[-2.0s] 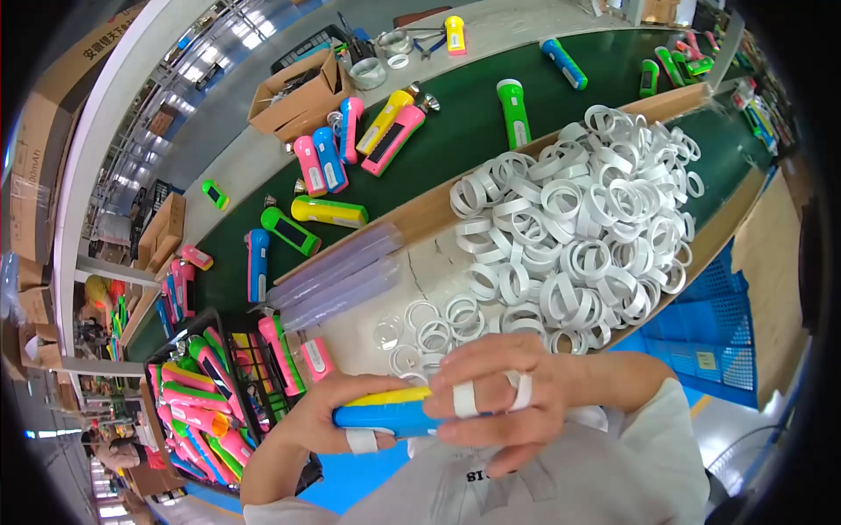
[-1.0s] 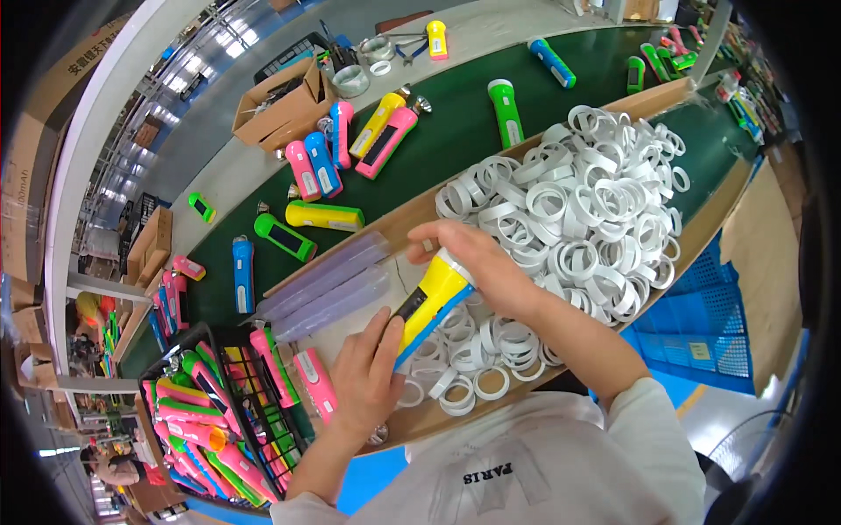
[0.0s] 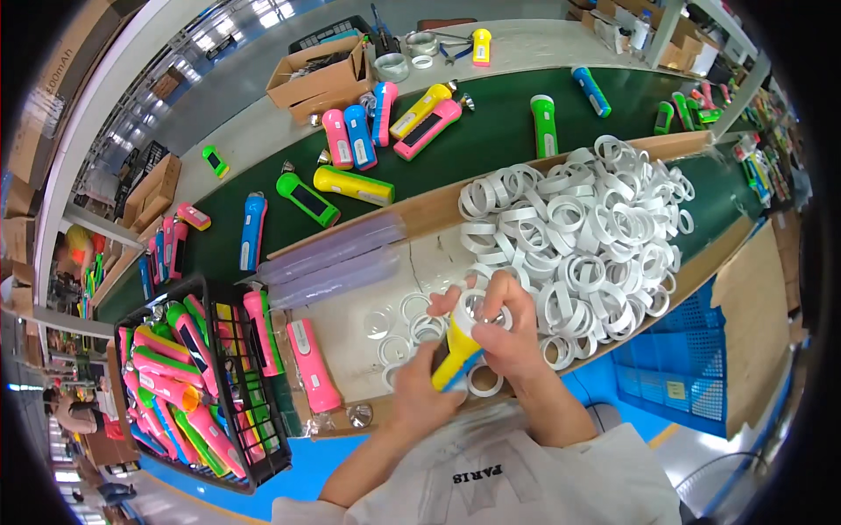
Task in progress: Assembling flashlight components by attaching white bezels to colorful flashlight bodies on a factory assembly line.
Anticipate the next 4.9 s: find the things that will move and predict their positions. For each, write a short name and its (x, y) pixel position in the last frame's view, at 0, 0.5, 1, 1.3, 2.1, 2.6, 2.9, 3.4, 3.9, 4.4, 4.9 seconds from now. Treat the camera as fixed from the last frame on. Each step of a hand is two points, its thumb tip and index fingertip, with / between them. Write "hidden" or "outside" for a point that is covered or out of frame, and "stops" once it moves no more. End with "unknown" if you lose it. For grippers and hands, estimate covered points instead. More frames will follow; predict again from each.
yellow and blue flashlight: (460, 346) (455, 336) (449, 339) (469, 389) (460, 342) (478, 400) (461, 359) (446, 340) (461, 359) (457, 158) (561, 132)
pink and green flashlight: (427, 129) (427, 129) (427, 129) (427, 129) (427, 129) (427, 129) (427, 129) (427, 129) (427, 129) (427, 129) (482, 111)
yellow and pink flashlight: (420, 110) (420, 110) (420, 110) (420, 110) (420, 110) (420, 110) (420, 110) (420, 110) (420, 110) (420, 110) (476, 86)
white bezel ring: (481, 312) (473, 277) (470, 295) (484, 330) (483, 289) (497, 345) (485, 317) (465, 296) (478, 314) (479, 129) (577, 115)
left hand: (460, 381)/(446, 346) (456, 372)/(460, 341) (464, 376)/(439, 340) (464, 431)/(485, 408) (463, 386)/(453, 346) (480, 450)/(499, 412) (469, 389)/(445, 352) (463, 381)/(437, 341) (472, 405)/(465, 364) (448, 192)/(425, 165) (473, 136)/(463, 108)
right hand: (477, 328)/(484, 312) (502, 274)/(458, 261) (469, 293)/(450, 270) (506, 322)/(482, 317) (482, 298)/(469, 273) (531, 350)/(502, 332) (473, 323)/(485, 306) (473, 303)/(457, 278) (480, 320)/(484, 312) (432, 300)/(445, 288) (433, 309)/(437, 288)

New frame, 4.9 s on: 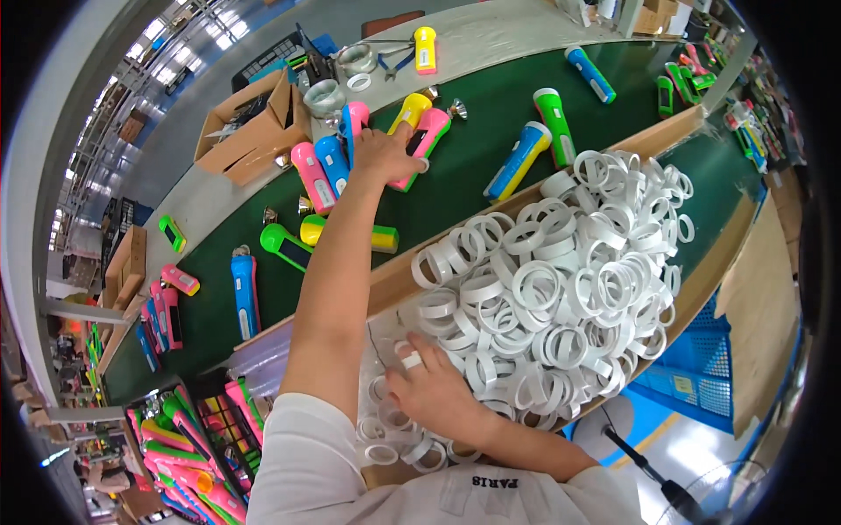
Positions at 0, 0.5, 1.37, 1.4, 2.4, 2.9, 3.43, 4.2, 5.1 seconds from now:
yellow and green flashlight: (350, 235) (350, 235) (350, 235) (350, 235) (350, 235) (301, 286) (290, 253) (314, 306) (321, 305)
pink and green flashlight: (420, 147) (283, 243) (287, 350) stops
pink and blue flashlight: (353, 126) (278, 178) (289, 219) stops
yellow and pink flashlight: (407, 118) (275, 216) (266, 246) stops
blue and pink flashlight: (332, 165) (244, 210) (238, 230) stops
pink and yellow flashlight: (313, 177) (228, 228) (203, 276) stops
green and pink flashlight: (289, 248) (267, 304) (242, 299) stops
white bezel ring: hidden hidden hidden hidden hidden (400, 354) (396, 356) (391, 368) (391, 374)
short stack of clear lenses: hidden hidden (327, 354) (331, 360) (341, 403) (348, 411) stops
left hand: (421, 169)/(405, 134) (293, 260)/(271, 222) (314, 344)/(314, 335) (320, 357)/(319, 349) (358, 421)/(322, 393) (284, 311)/(282, 278) (279, 310)/(282, 274) (293, 328)/(303, 318) (311, 331)/(320, 316)
right hand: (399, 390)/(399, 372) (406, 384)/(397, 369) (384, 365)/(385, 358) (382, 367)/(383, 361) (378, 363)/(371, 342) (420, 312)/(377, 332) (412, 318)/(376, 342) (398, 332)/(374, 344) (403, 331)/(365, 351)

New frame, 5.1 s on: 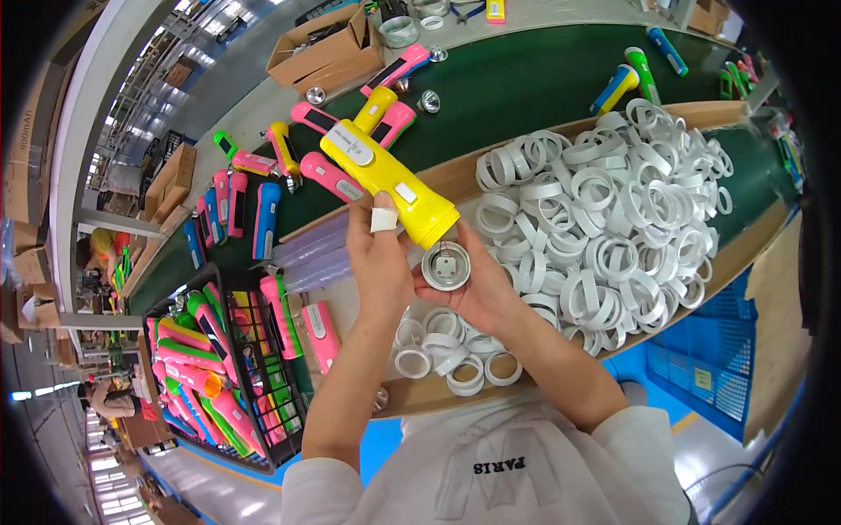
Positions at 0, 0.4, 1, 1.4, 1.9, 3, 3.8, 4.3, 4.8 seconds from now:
yellow and green flashlight: (389, 182) (375, 262) (397, 396) (433, 326) (455, 301) (474, 346) (458, 115) (518, 107) (534, 110)
pink and green flashlight: (390, 129) (390, 129) (390, 129) (390, 129) (390, 129) (390, 129) (390, 129) (390, 129) (431, 99)
yellow and pink flashlight: (373, 112) (373, 112) (373, 112) (373, 112) (373, 112) (373, 112) (373, 112) (373, 112) (406, 91)
white bezel ring: (445, 266) (453, 271) (477, 394) (485, 315) (495, 267) (496, 317) (482, 65) (556, 84) (571, 98)
left hand: (380, 195)/(388, 190) (403, 291)/(374, 252) (370, 423)/(389, 358) (387, 343)/(422, 336) (408, 352)/(447, 313) (486, 380)/(476, 341) (450, 139)/(442, 140) (490, 105)/(498, 109) (418, 138)/(401, 106)
right hand: (465, 221)/(422, 240) (464, 220)/(428, 235) (446, 440)/(426, 371) (484, 250)/(438, 251) (477, 224)/(456, 249) (500, 320)/(515, 304) (474, 250)/(483, 231) (453, 300)/(449, 286) (450, 325)/(447, 307)

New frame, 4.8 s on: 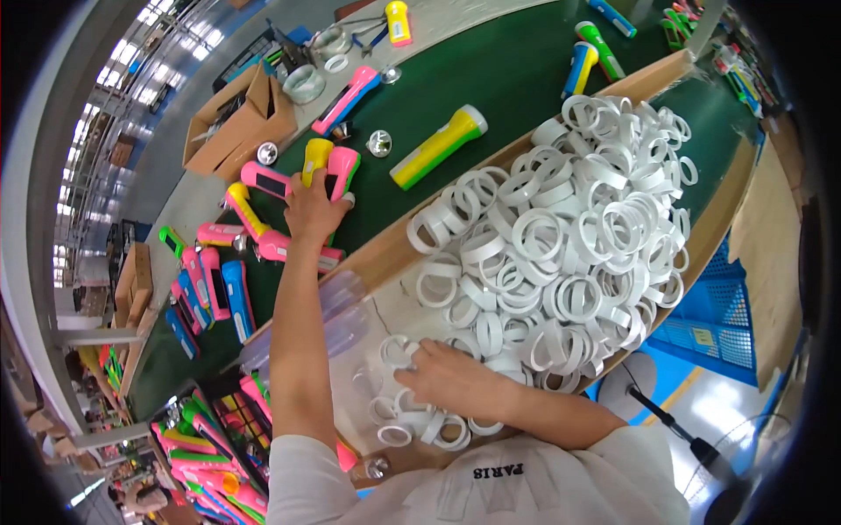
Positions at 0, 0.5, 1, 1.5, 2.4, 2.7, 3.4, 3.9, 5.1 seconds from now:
pink and green flashlight: (338, 177) (230, 227) (289, 345) (287, 367) (302, 393) (325, 414) (363, 403) (420, 481) (413, 411)
yellow and pink flashlight: (315, 164) (256, 234) (256, 258) stops
white bezel ring: (397, 350) (397, 350) (380, 361) (366, 371) (366, 372) (379, 377) (404, 398) hidden (445, 415)
left hand: (346, 201)/(322, 170) (250, 247)/(220, 231) (295, 387)/(261, 343) (297, 410)/(256, 374) (311, 435)/(271, 399) (326, 462)/(292, 419) (325, 459)/(339, 413) (411, 502)/(412, 459) (398, 456)/(396, 407)
right hand: (423, 393)/(415, 377) (408, 378)/(405, 352) (393, 369)/(388, 328) (379, 390)/(361, 366) (386, 387)/(360, 363) (390, 398)/(359, 351) (419, 412)/(380, 368) (446, 521)/(406, 494) (430, 421)/(401, 374)

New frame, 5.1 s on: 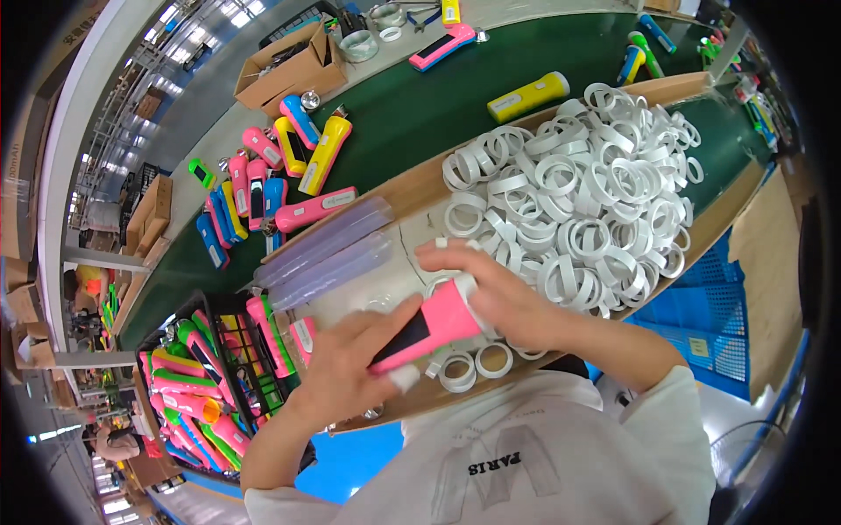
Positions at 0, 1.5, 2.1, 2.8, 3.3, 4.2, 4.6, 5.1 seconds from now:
pink and green flashlight: (427, 328) (488, 388) (484, 337) (474, 331) (489, 387) (392, 184) (432, 122) (435, 126)
pink and blue flashlight: (442, 47) (442, 47) (442, 47) (442, 47) (442, 47) (442, 47) (442, 47) (471, 34)
white bezel ring: (472, 302) (508, 323) (494, 294) (494, 294) (507, 316) (414, 132) (465, 100) (465, 114)
left hand: (408, 369)/(419, 301) (494, 441)/(513, 399) (506, 382)/(485, 340) (485, 359)/(458, 326) (478, 443)/(523, 397) (382, 179)/(396, 171) (427, 102)/(435, 106) (447, 58)/(457, 45)
right hand: (457, 305)/(431, 264) (529, 342)/(503, 321) (484, 296)/(486, 266) (491, 321)/(492, 283) (543, 325)/(512, 316) (437, 278)/(446, 252) (436, 322)/(433, 317) (427, 328)/(427, 323)

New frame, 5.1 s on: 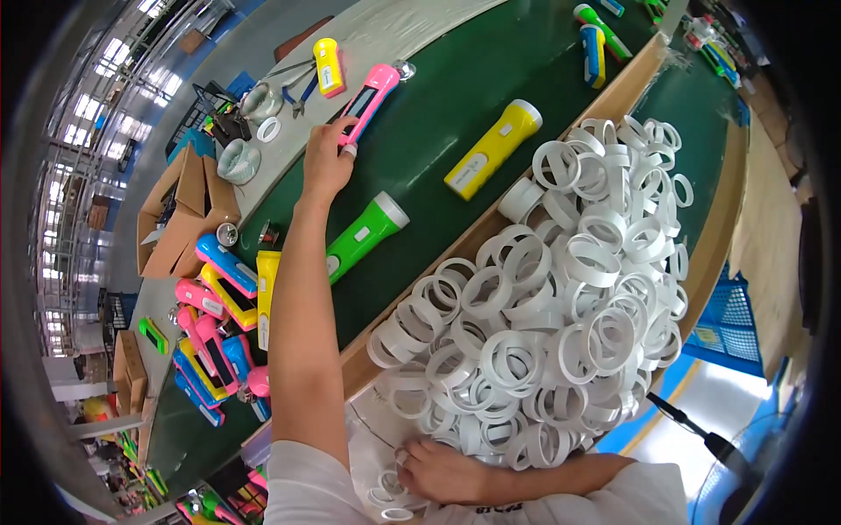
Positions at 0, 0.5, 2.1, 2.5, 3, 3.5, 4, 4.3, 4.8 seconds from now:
pink and green flashlight: (360, 239) (376, 235) (454, 524) (341, 290) (320, 322) stops
pink and blue flashlight: (364, 105) (314, 291) (377, 510) (379, 425) (417, 424) outside (474, 504) (381, 507) (335, 522)
white bezel ring: (390, 210) (404, 209) (455, 509) (353, 265) (344, 288) stops
left hand: (347, 143)/(354, 120) (368, 284)/(344, 254) outside/(477, 516) (340, 337)/(306, 309) (345, 432)/(341, 412) (359, 391)/(353, 374) (395, 461)/(396, 449) outside/(386, 489) outside/(329, 507)
right hand: (416, 478)/(415, 470) (405, 484)/(397, 470) (475, 524)/(445, 484) (414, 452)/(403, 441) (433, 441)/(437, 377) outside/(417, 508) (497, 501)/(487, 455) outside/(391, 502) (425, 469)/(384, 449)

